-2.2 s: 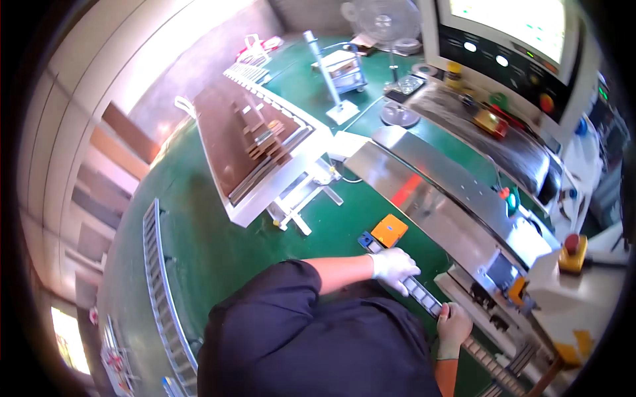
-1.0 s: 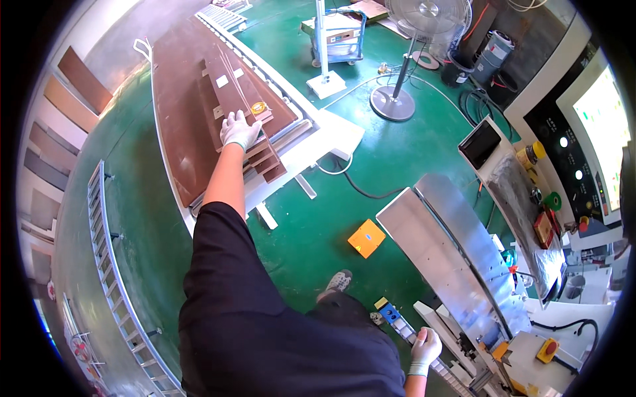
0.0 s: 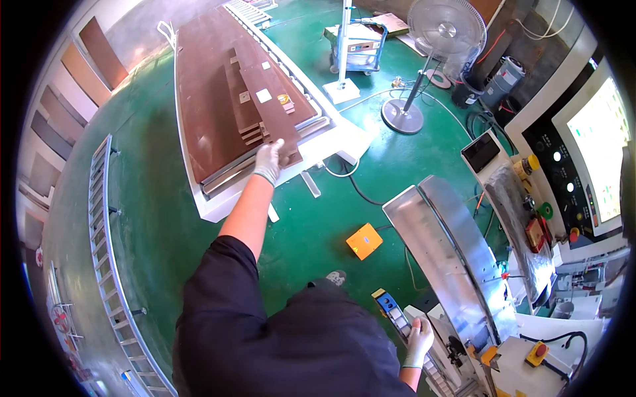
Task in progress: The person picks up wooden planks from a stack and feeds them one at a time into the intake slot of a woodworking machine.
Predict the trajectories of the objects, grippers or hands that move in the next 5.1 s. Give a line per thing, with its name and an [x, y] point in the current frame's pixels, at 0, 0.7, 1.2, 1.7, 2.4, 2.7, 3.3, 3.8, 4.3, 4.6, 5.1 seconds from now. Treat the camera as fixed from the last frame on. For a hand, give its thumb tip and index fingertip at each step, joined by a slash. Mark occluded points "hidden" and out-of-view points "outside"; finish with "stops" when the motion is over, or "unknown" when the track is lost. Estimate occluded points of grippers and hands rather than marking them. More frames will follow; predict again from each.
short brown plank with white label: [262, 91] [389, 232] [440, 351] [457, 366] outside outside outside hidden hidden hidden hidden
left hand: [283, 142]/[285, 144] [394, 280]/[398, 278] [447, 326]/[446, 329] [454, 348]/[446, 353] [470, 376]/[462, 378] [472, 385]/[464, 385] [435, 326]/[431, 326] [364, 250]/[361, 250] [288, 126]/[292, 135] [325, 134]/[325, 145] [348, 149]/[349, 153]
right hand: [418, 320]/[417, 321] [416, 299]/[412, 293] [384, 388]/[381, 390] [406, 393]/outside outside outside [446, 371]/[449, 367] [414, 330]/[417, 328] [396, 307]/[404, 301] [398, 301]/[400, 302] [397, 300]/[399, 300]

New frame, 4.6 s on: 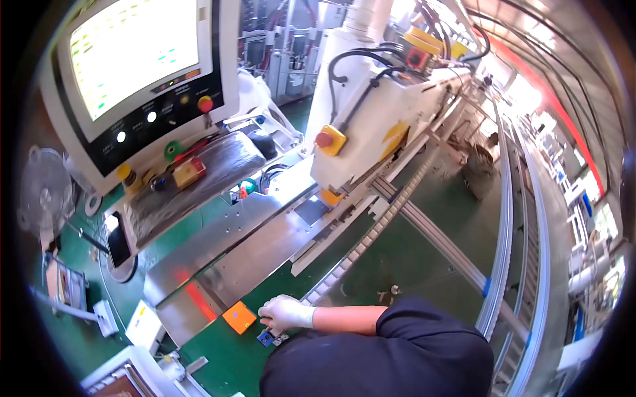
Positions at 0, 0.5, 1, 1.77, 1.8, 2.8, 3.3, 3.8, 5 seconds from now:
long brown plank with green sticker: hidden outside outside outside outside [330, 283] [345, 263] [386, 241] [434, 183]
left hand: [134, 381]/[143, 382] [139, 368]/[143, 365] outside [187, 396]/[185, 386] outside/[178, 389] [302, 266]/[306, 271] [311, 243]/[319, 248] [343, 211]/[349, 218] [281, 258]/[286, 258]
right hand: [265, 321]/[268, 316] [265, 323]/[267, 316] [269, 318]/[266, 312] [250, 335]/[244, 333] [259, 325]/[253, 322] [440, 338]/[430, 341] [450, 326]/[441, 330] [462, 302]/[452, 304] [334, 264]/[329, 257]

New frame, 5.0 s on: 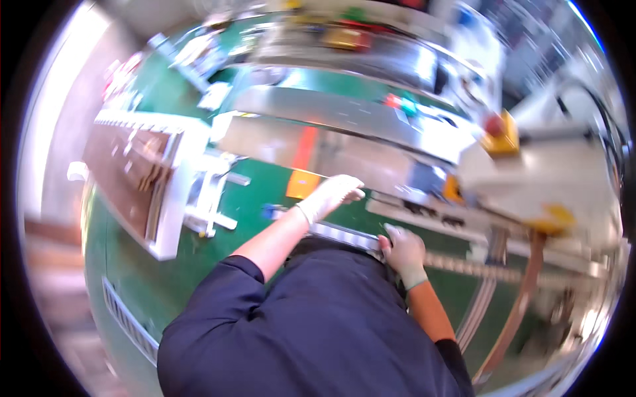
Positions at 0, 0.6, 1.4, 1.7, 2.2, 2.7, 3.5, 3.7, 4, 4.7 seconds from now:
long brown plank with white label: [139, 159] [139, 159] [144, 164] [161, 175] [206, 170] [337, 231] [424, 245] [448, 263] [479, 277] [528, 296]
left hand: [356, 181]/[362, 186] [155, 182]/[162, 186] [175, 189]/[177, 189] [204, 198]/[216, 193] [170, 160]/[181, 150] [343, 190]/[353, 194] [412, 205]/[412, 217] [435, 212]/[432, 222] [465, 219]/[460, 229] [432, 270]/[436, 253]
right hand: [385, 239]/[390, 229] [337, 210]/[345, 207] [283, 190]/[288, 186] [211, 180]/[214, 177] [306, 219]/[308, 201] [358, 354]/[349, 340] [390, 363]/[383, 347] [408, 365]/[402, 350] [432, 369]/[428, 353] [483, 305]/[492, 303]

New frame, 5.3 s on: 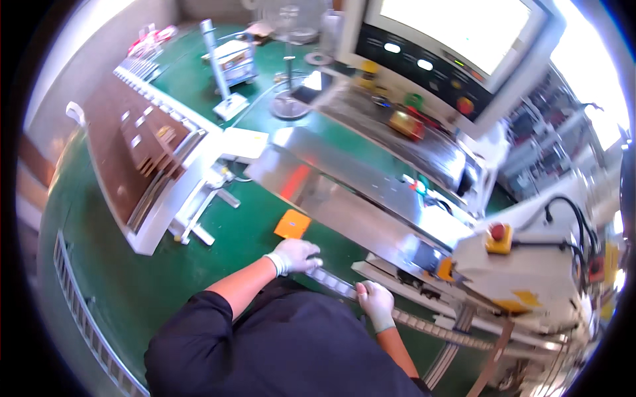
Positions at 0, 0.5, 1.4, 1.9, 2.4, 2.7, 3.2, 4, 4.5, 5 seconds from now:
long brown plank with white label: [149, 137] [149, 137] [151, 132] [164, 151] [223, 195] [298, 227] [354, 302] [411, 320] [444, 346] [459, 356]
left hand: [320, 262]/[317, 253] [167, 170]/[172, 180] [168, 164]/[170, 169] [231, 212]/[240, 214] [201, 171]/[211, 167] [277, 182]/[288, 183] [366, 272]/[364, 279] [419, 283]/[414, 292] [452, 300]/[446, 308] [433, 305]/[427, 307]
right hand: [360, 285]/[364, 288] [320, 259]/[324, 265] [309, 250]/[315, 255] [266, 219]/[269, 212] [350, 280]/[350, 273] [371, 360]/[363, 357] outside outside outside outside

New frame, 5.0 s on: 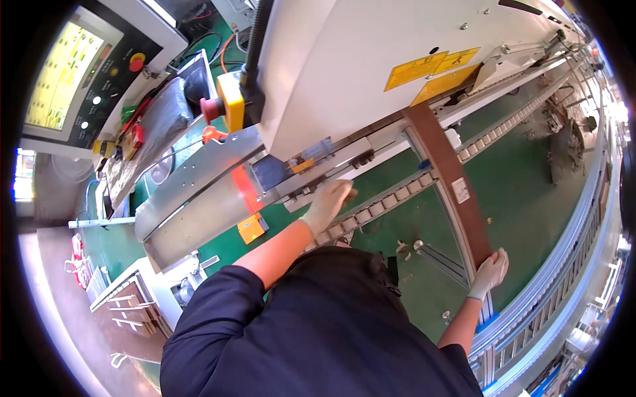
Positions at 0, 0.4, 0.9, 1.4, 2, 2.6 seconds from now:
long brown plank with white label: [452, 184] [472, 190] [472, 190] hidden hidden hidden
left hand: [348, 183]/[353, 185] [258, 238]/[257, 231] [243, 261]/[243, 255] [173, 282]/[173, 280] [154, 313]/[160, 313] [170, 308]/[176, 300]
right hand: [494, 254]/[500, 250] [379, 167]/[382, 161] [319, 180]/[328, 178] [252, 252]/[257, 248] [251, 247]/[259, 243] [185, 281]/[189, 277]

